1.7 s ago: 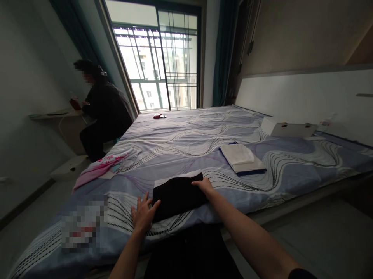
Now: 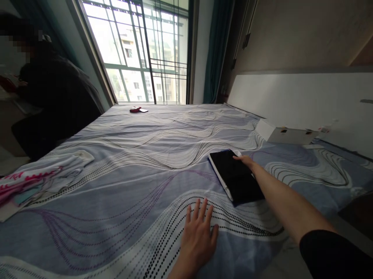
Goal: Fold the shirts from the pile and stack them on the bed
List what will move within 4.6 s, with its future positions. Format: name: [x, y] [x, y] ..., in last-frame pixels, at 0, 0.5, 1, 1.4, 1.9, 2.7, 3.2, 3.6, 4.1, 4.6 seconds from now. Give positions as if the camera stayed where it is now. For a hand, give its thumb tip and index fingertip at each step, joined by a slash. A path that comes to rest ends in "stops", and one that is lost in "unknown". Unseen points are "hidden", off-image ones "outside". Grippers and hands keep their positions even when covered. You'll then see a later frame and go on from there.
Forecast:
white and pink printed T-shirt: [34, 177] [34, 177] [34, 177] [34, 177] [34, 177] [34, 177] [34, 177] [34, 177] [22, 191] [131, 203]
left hand: [215, 225]/[214, 203] [242, 194]/[237, 177] [240, 200]/[236, 180] [241, 200]/[237, 178] [233, 209]/[229, 188] [126, 277]/[130, 245] [89, 235]/[87, 218] [55, 194]/[41, 184] [51, 184]/[29, 178] [133, 261]/[147, 233]
right hand: [230, 157]/[234, 159] [227, 154]/[231, 155] [214, 155]/[215, 150] [229, 166]/[230, 158] [230, 166]/[232, 159] [218, 238]/[219, 216] [127, 244]/[140, 214] [128, 227]/[139, 201] [126, 226]/[137, 200] [138, 224]/[140, 206]

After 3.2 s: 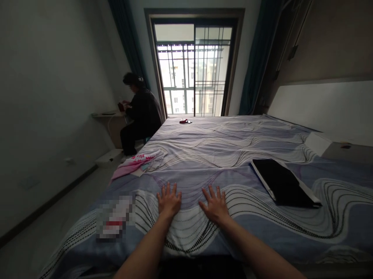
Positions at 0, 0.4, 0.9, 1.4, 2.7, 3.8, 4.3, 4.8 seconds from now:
white and pink printed T-shirt: [133, 164] [133, 164] [132, 165] [186, 187] [205, 248] [207, 242] [207, 246] [207, 245]
left hand: [179, 192]/[175, 183] [160, 167]/[155, 161] [156, 162]/[149, 157] [207, 209]/[215, 196] unknown
right hand: [200, 202]/[203, 189] [198, 194]/[201, 181] [198, 192]/[201, 180] [203, 194]/[202, 185] [256, 239]/[245, 235] [242, 215]/[237, 198] [243, 209]/[234, 195] [237, 208]/[235, 203]

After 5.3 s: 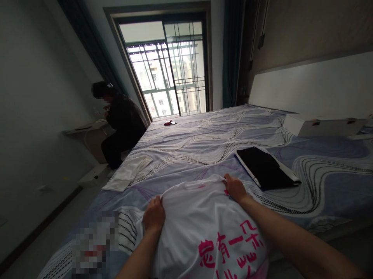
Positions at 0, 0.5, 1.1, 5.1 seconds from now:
white and pink printed T-shirt: [207, 236] [202, 211] [201, 206] [203, 242]
left hand: [161, 198]/[161, 201] [164, 173]/[163, 175] [170, 165]/[163, 162] [180, 232]/[180, 215]
right hand: [224, 179]/[224, 179] [218, 164]/[220, 164] [212, 155]/[214, 149] [205, 220]/[201, 202]

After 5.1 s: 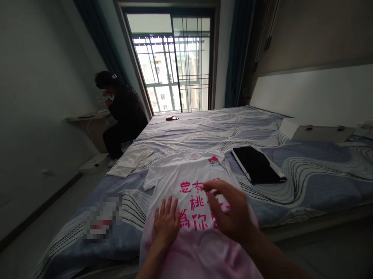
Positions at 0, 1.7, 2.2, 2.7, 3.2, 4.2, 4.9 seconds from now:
white and pink printed T-shirt: [197, 213] hidden [202, 198] [199, 200] stops
left hand: [177, 212]/[177, 199] [165, 169]/[162, 165] [163, 169]/[157, 166] [152, 167]/[147, 171] [153, 165]/[150, 166] [146, 172]/[142, 174] [160, 181]/[158, 174]

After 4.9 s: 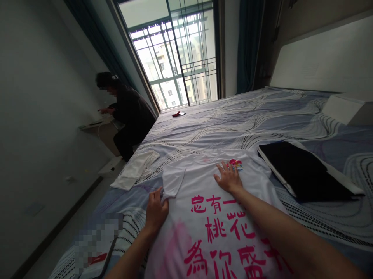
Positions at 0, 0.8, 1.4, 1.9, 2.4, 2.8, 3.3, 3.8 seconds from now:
white and pink printed T-shirt: [216, 223] [216, 224] [222, 219] [220, 213] [220, 214] [220, 215] [222, 215] [223, 218]
left hand: [166, 198]/[163, 187] [160, 206]/[164, 200] [183, 173]/[180, 166] unknown
right hand: [216, 175]/[217, 164] [216, 175]/[217, 164] [232, 160]/[234, 150] [259, 142]/[262, 142] unknown

